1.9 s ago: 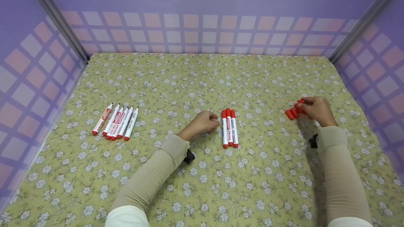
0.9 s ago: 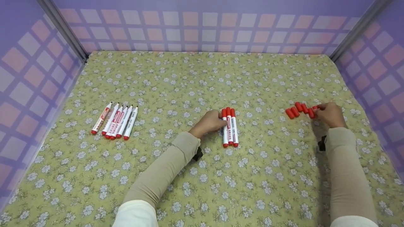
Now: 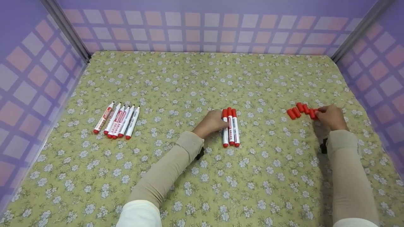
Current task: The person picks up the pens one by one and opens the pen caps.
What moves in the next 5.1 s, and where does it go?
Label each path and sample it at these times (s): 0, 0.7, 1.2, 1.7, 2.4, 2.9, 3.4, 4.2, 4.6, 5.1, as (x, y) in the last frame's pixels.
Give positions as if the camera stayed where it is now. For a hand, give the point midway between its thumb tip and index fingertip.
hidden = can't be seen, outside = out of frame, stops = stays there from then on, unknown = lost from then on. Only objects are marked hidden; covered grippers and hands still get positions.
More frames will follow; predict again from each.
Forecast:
white marker with red end: (225, 129) (223, 129) (223, 129) (222, 128) (215, 122) (215, 119) (215, 116) stops
left hand: (224, 122) (224, 122) (222, 122) (221, 120) (218, 114) (218, 114) (219, 114) stops
right hand: (312, 109) (312, 109) (313, 109) (316, 106) (312, 102) (298, 95) (274, 94) (237, 106) (227, 111) (222, 115)

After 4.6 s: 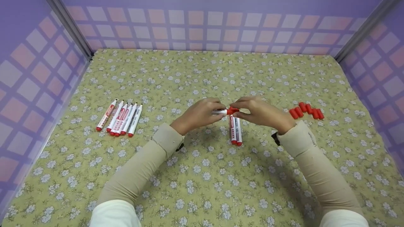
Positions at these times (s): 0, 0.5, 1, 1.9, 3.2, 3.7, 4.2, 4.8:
right hand: (229, 110) (225, 114) (224, 114) stops

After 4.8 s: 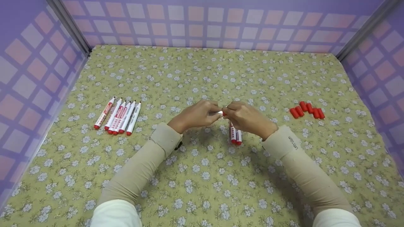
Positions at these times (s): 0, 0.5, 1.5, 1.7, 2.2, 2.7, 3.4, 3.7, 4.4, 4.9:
white marker with red end: (218, 113) (218, 113) (191, 104) (183, 102) (167, 101) (152, 109) (141, 114) (140, 115) (139, 118) (138, 118)
red marker cap: (225, 115) (226, 114) (230, 113) (229, 113) (229, 115) (230, 116) (231, 117) stops
left hand: (221, 114) (220, 112) (194, 103) (187, 100) (170, 96) (156, 96) (145, 102) (143, 106) (139, 108) (141, 105)
right hand: (221, 113) (223, 111) (226, 112) (226, 113) (226, 115) (227, 115) (228, 118) stops

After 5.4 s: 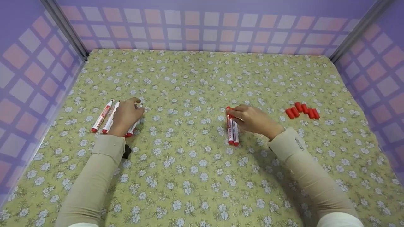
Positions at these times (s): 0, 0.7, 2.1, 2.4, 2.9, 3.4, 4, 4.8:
red marker cap: (230, 116) (251, 105) (280, 108) (281, 109) (283, 111) (283, 112) stops
left hand: (140, 102) (161, 100) (214, 114) (221, 115) (225, 115) (227, 117) stops
right hand: (227, 114) (246, 104) (275, 107) (277, 108) (279, 109) (279, 106) (282, 104) (279, 105)

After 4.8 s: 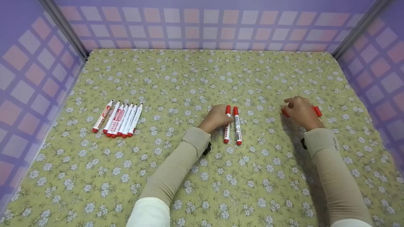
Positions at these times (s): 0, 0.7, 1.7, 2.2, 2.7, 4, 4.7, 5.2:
white marker with red end: (227, 126) (225, 125) (218, 111) (217, 106) (214, 105) (219, 110) stops
left hand: (228, 117) (223, 115) (223, 105) (223, 104) (218, 105) (223, 109) stops
right hand: (280, 103) (279, 102) (266, 99) (252, 99) (237, 102) (223, 111) (226, 111) (226, 109)

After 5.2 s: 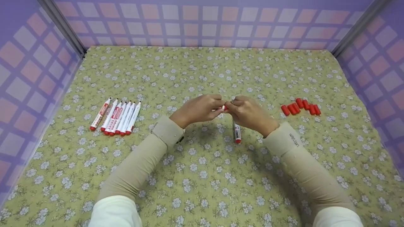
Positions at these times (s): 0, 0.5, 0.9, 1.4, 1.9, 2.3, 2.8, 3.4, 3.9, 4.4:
white marker with red end: (220, 109) (219, 108) (218, 108) (214, 106) (203, 101) (194, 98) (178, 93) (164, 96) (151, 109) (144, 113)
left hand: (222, 109) (220, 110) (219, 110) (213, 108) (205, 101) (196, 99) (180, 91) (165, 93) (155, 98) (146, 102)

